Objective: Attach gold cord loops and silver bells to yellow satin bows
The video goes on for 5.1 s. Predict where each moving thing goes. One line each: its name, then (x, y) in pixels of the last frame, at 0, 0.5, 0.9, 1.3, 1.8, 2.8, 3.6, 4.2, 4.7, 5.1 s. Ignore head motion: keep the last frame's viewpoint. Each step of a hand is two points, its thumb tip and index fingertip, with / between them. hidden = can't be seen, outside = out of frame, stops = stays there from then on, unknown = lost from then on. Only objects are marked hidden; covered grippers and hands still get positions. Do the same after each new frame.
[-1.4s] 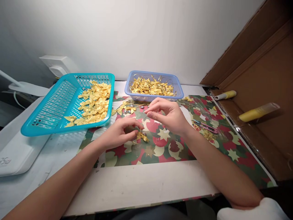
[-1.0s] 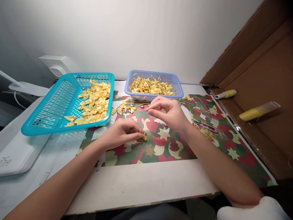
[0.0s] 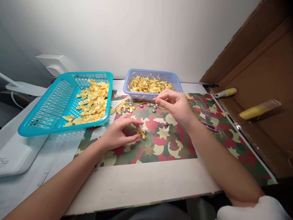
thin threading wire: (152, 104) (153, 120) hidden hidden hidden hidden hidden hidden hidden hidden
left hand: (139, 133)/(144, 125) (135, 131)/(136, 131) (137, 130)/(137, 133) (138, 131)/(137, 136) (138, 134)/(137, 135) (141, 131)/(138, 136) (140, 129)/(138, 134) (137, 128)/(135, 133) (137, 133)/(140, 130) (139, 132)/(138, 134)
right hand: (154, 100)/(154, 103) (157, 119)/(159, 119) (143, 128)/(142, 130) (142, 128)/(144, 131) (141, 129)/(142, 132) (141, 131)/(143, 136) (139, 131)/(143, 135) (143, 131)/(144, 138) stops

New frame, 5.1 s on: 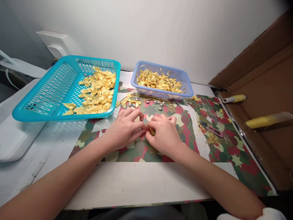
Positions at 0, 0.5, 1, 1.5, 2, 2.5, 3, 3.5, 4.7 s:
left hand: (144, 129)/(143, 131) (143, 129)/(140, 133) (143, 131)/(140, 135) (143, 132)/(140, 136) (140, 137)/(139, 142) (142, 136)/(139, 142) (138, 126)/(135, 131) (141, 127)/(137, 135) (146, 132)/(143, 134)
right hand: (149, 129)/(149, 134) (149, 129)/(149, 134) (149, 130)/(149, 133) (151, 130)/(152, 134) (152, 129)/(155, 132) (153, 128)/(155, 131) (152, 131)/(153, 132) (152, 131)/(152, 131) (151, 132)/(154, 133)

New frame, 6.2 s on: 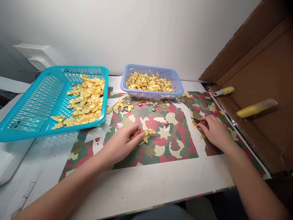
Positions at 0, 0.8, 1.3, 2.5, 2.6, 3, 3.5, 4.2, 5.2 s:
yellow satin bow with gold cord and silver bell: (148, 134) (142, 139) (140, 139) (136, 139) (136, 139) (137, 139) (136, 139) (139, 142) (140, 141)
pink-handled thread snips: (203, 123) (185, 122) (152, 138) (145, 139) (145, 139) (145, 139) (143, 137) (179, 116) (197, 120)
left hand: (144, 133)/(141, 139) (139, 145)/(139, 139) (141, 147)/(140, 138) (142, 149)/(141, 137) (142, 150)/(141, 138) (142, 150)/(141, 137) (142, 150)/(142, 138) (134, 131)/(140, 122) (144, 141)/(145, 145)
right hand: (198, 123)/(199, 122) (187, 131)/(182, 122) (151, 144)/(156, 145) (146, 140)/(150, 144) (147, 140)/(152, 144) (146, 139)/(150, 143) (145, 138)/(147, 140) (177, 117)/(178, 117) (159, 126)/(157, 127)

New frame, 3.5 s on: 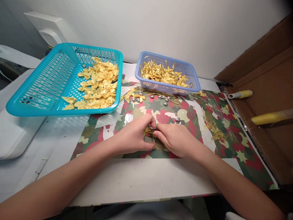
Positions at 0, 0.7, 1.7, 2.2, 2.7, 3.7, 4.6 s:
yellow satin bow with gold cord and silver bell: (148, 131) (151, 135) (151, 134) (162, 129) (163, 129) (165, 131) (165, 132)
pink-handled thread snips: (155, 130) (194, 114) (211, 121) stops
left hand: (153, 143)/(154, 131) (146, 122)/(154, 115) (155, 134)/(156, 139) (159, 124)/(156, 126) (159, 130)/(159, 128) (159, 134)/(165, 134) (159, 131)/(161, 130)
right hand: (156, 132)/(157, 134) (190, 115)/(191, 115) (173, 121)/(170, 122) (163, 135)/(166, 141) (168, 133)/(167, 140) (168, 136)/(168, 143) (170, 139)/(172, 145)

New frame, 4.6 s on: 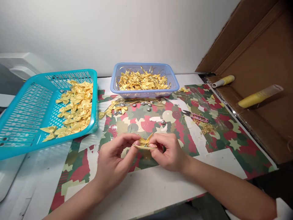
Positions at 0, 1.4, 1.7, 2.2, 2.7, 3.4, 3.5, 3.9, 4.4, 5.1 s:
yellow satin bow with gold cord and silver bell: (145, 142) (147, 142) (146, 143) (145, 144) (143, 136) (144, 132) stops
pink-handled thread snips: (195, 116) (195, 116) (195, 116) (195, 116) (193, 115) (170, 121) (162, 131) (153, 139) (153, 136) (180, 114)
left hand: (139, 143)/(141, 141) (144, 143)/(143, 143) (139, 139)/(140, 142) (142, 137)/(139, 141) (138, 138)/(134, 137) (142, 138)/(138, 136) (142, 138)/(138, 135) (142, 137)/(138, 136) stops
right hand: (152, 148)/(155, 153) (153, 147)/(154, 152) (156, 143)/(158, 152) (150, 143)/(156, 152) (189, 117)/(194, 113) (170, 122)/(171, 120) (159, 136)/(162, 130) (151, 143)/(151, 138) (150, 139)/(151, 138) (172, 116)/(175, 116)

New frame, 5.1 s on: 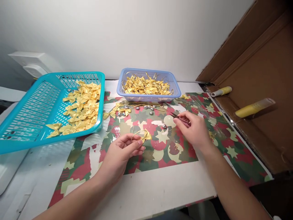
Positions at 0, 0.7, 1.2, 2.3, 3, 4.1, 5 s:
yellow satin bow with gold cord and silver bell: (146, 136) (142, 133) (140, 117) (124, 112) stops
pink-handled thread snips: (181, 119) (187, 126) (188, 125) (179, 116) (164, 118) (157, 163) (187, 143)
thin threading wire: (133, 130) hidden hidden hidden hidden hidden (131, 139)
left hand: (145, 141)/(140, 139) (139, 136)/(137, 133) (141, 123)/(139, 117) (170, 119)/(165, 128) (159, 122)/(158, 123) (157, 165)/(151, 167) (129, 137)/(129, 143)
right hand: (174, 120)/(176, 121) (192, 119)/(189, 114) (188, 126)/(193, 131) (189, 119)/(185, 122) (182, 138)/(185, 121) (158, 149)/(155, 153) (136, 142)/(131, 134)

